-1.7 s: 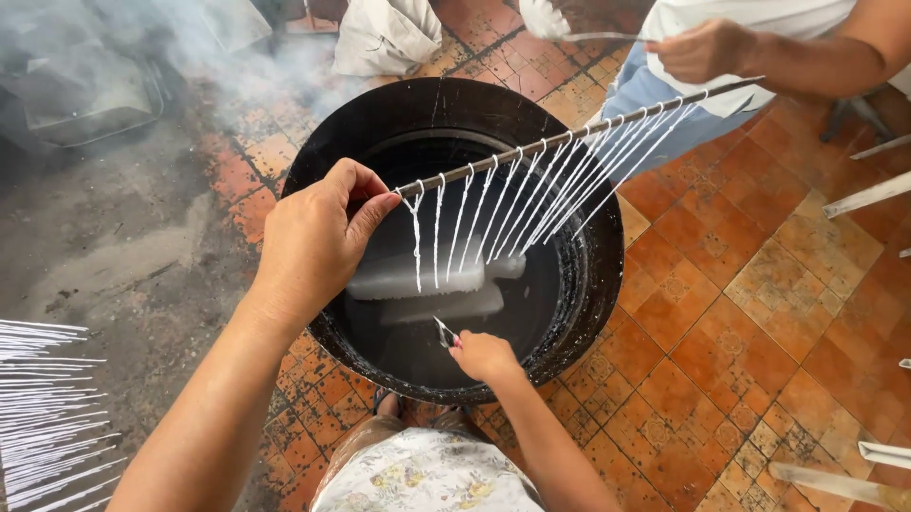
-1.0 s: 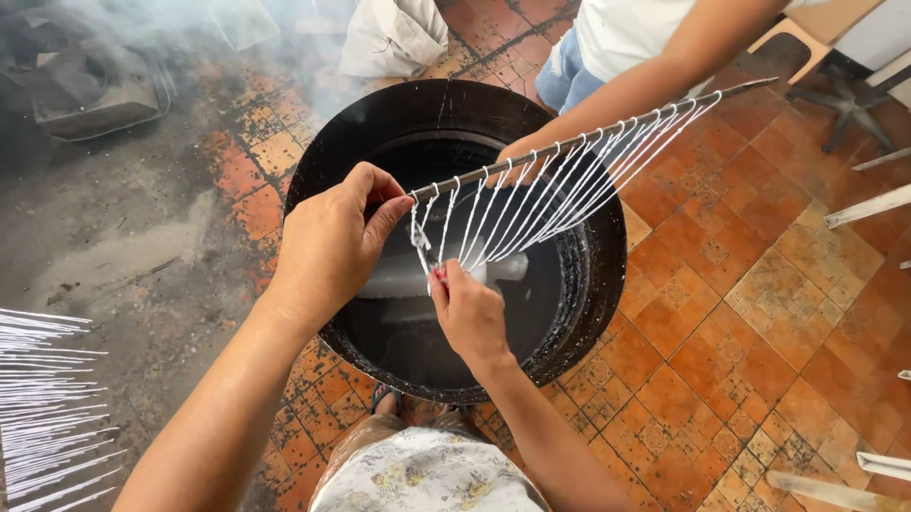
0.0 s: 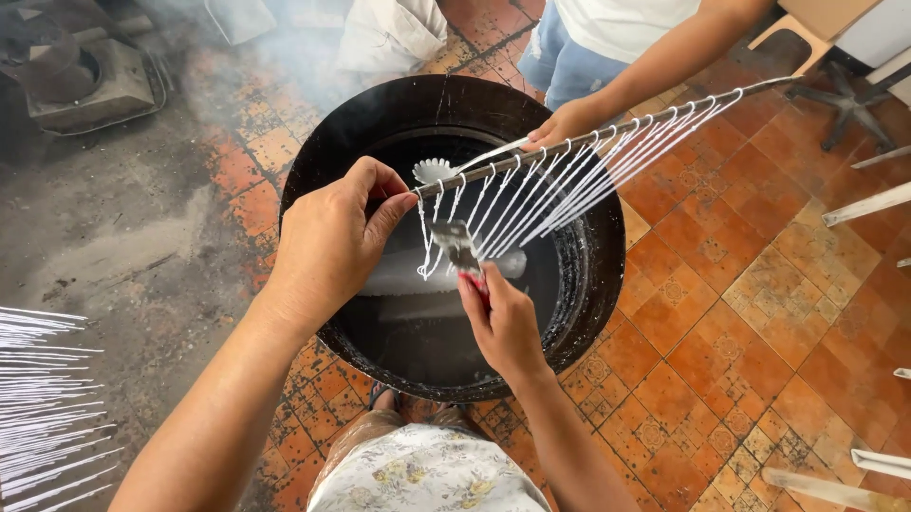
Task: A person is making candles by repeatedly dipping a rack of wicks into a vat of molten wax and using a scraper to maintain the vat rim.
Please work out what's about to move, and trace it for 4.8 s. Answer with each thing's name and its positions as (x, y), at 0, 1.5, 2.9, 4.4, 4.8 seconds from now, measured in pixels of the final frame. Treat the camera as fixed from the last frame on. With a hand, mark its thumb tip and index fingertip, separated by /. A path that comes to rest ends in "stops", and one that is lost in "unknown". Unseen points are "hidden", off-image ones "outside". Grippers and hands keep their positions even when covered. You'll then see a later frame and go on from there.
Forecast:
wooden rod with waxed wicks: (562, 148) (564, 143) (584, 82) (500, 141) (494, 129)
metal scraper with red and wood handle: (465, 262) (554, 248) (460, 306) (651, 157) (557, 228)
left hand: (409, 197)/(398, 196) (395, 200)/(440, 178) (383, 159)/(419, 86) (306, 201)/(320, 130) (295, 196)/(304, 115)
right hand: (459, 285)/(465, 278) (537, 259)/(511, 258) (464, 315)/(471, 328) (626, 162)/(593, 188) (541, 239)/(535, 233)

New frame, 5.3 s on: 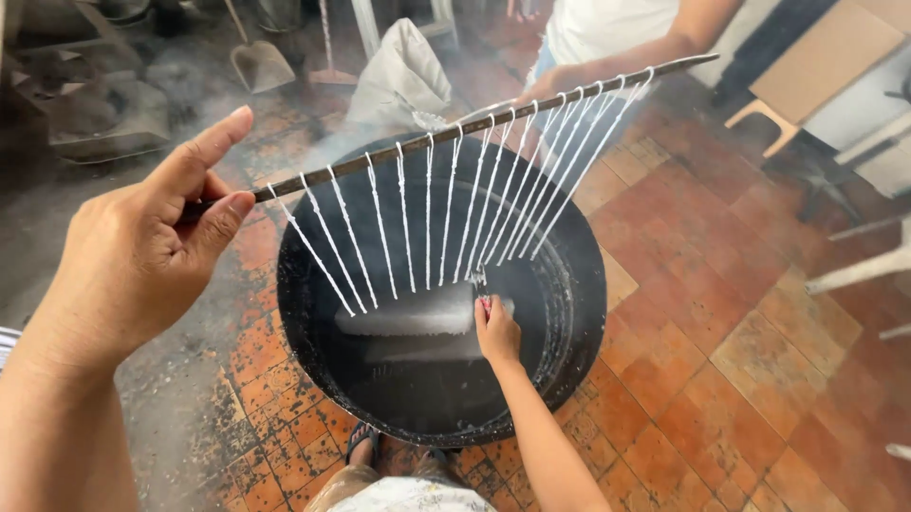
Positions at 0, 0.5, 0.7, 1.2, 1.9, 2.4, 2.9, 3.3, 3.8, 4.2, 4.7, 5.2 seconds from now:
wooden rod with waxed wicks: (463, 131) (280, 135) (100, 186) outside outside outside outside outside outside stops
metal scraper with red and wood handle: (481, 293) (526, 229) (442, 143) outside outside outside outside outside outside outside outside outside
left hand: (238, 209)/(238, 116) outside outside unknown
right hand: (479, 304)/(486, 314) (502, 219)/(508, 243) (386, 115)/(403, 104) outside outside outside outside outside outside outside outside outside

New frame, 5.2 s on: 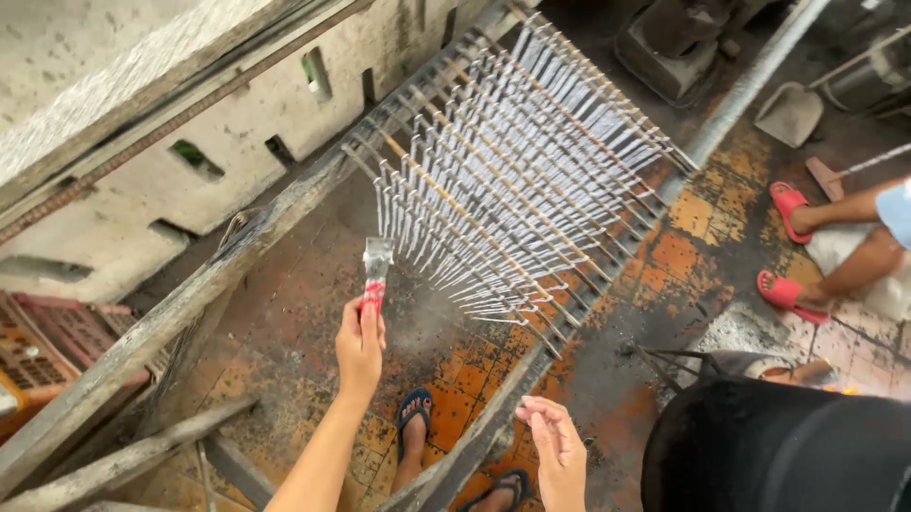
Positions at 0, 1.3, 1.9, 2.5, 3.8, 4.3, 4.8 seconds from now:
metal scraper with red and wood handle: (374, 284) outside outside outside outside outside outside
left hand: (369, 310)/(380, 305) outside outside outside outside outside outside
right hand: (538, 415)/(523, 405) outside outside outside outside outside outside

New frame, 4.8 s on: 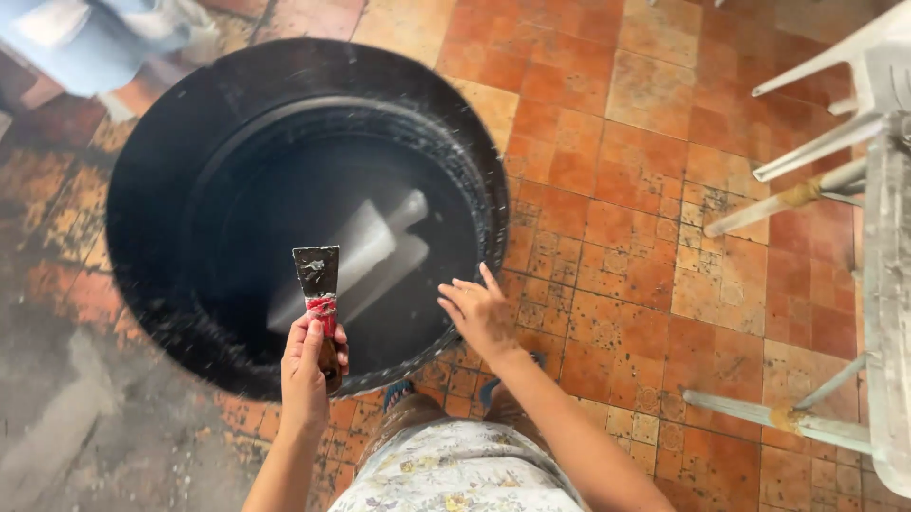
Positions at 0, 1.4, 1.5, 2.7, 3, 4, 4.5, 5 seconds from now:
metal scraper with red and wood handle: (320, 306) (843, 39) (887, 36) outside stops
left hand: (316, 323)/(329, 322) outside outside outside outside outside outside outside
right hand: (442, 299)/(441, 289) outside outside outside outside outside outside outside

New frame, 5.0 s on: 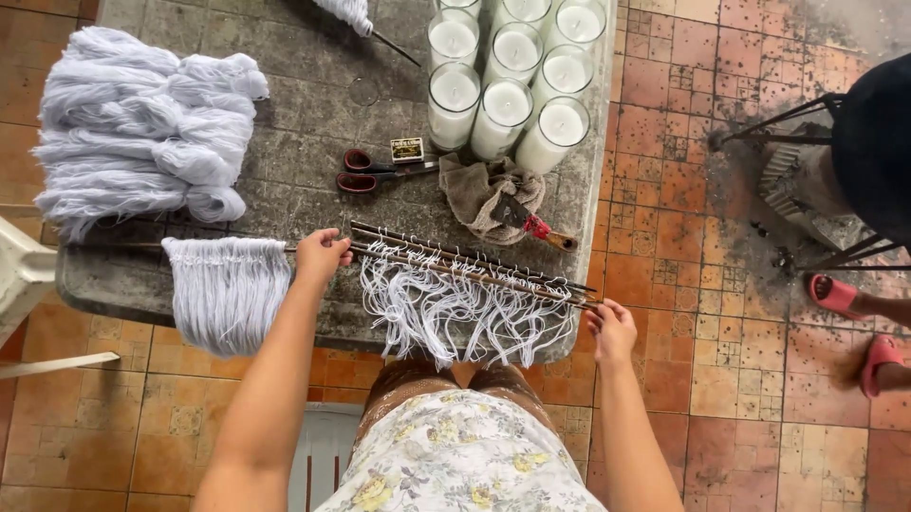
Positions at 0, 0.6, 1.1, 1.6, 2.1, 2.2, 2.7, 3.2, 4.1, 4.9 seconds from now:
metal scraper with red and wood handle: (532, 223) (532, 223) (532, 223) (532, 223) (532, 223) (532, 223) (532, 223) (532, 223) (532, 223) outside
bunch of wooden rods with loose wicks: (464, 273) (467, 268) (467, 270) (461, 297) (455, 454) (471, 483) outside outside (456, 300) (770, 337)
left hand: (346, 240)/(336, 234) (352, 233)/(346, 230) (354, 233)/(350, 228) (325, 265)/(318, 264) (336, 464)/(336, 450) (352, 502)/(352, 488) outside outside (268, 286)/(272, 310) (744, 268)/(702, 313)
right hand: (600, 307)/(607, 303) (592, 303)/(596, 297) (593, 302)/(595, 303) (616, 333)/(617, 330) (590, 481)/(590, 478) (607, 511)/(609, 508) outside outside (554, 262)/(569, 242) outside

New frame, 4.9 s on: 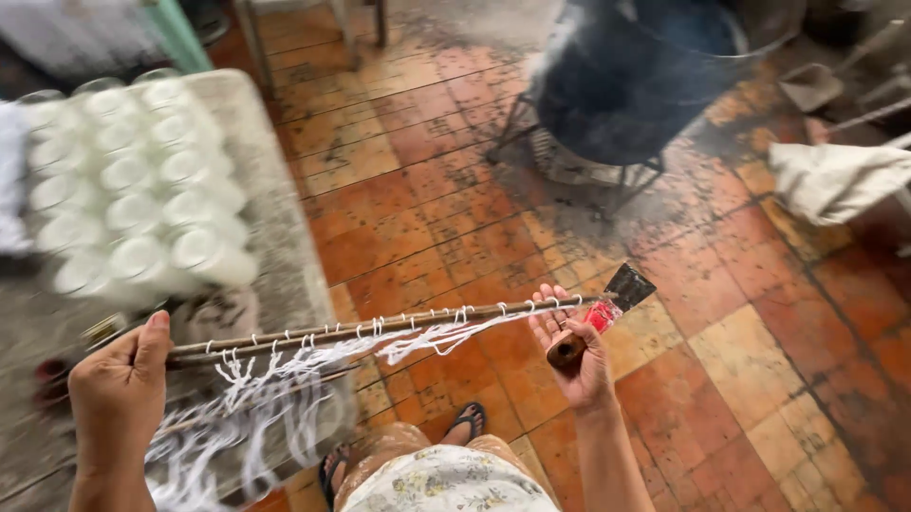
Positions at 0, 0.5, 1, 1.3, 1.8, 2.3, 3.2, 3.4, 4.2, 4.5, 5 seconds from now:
metal scraper with red and wood handle: (604, 313) (763, 220) (764, 66) outside outside outside (671, 22) (662, 20) (654, 24) outside outside
bunch of wooden rods with loose wicks: (377, 327) (563, 179) outside outside outside outside outside outside outside outside outside
left hand: (156, 319)/(157, 371) (415, 133)/(409, 157) outside outside outside outside outside outside outside outside outside
right hand: (567, 323)/(557, 286) (733, 199)/(725, 188) (727, 43)/(724, 55) outside outside outside (664, 1)/(659, 8) outside/(652, 5) (653, 3)/(644, 10) outside outside

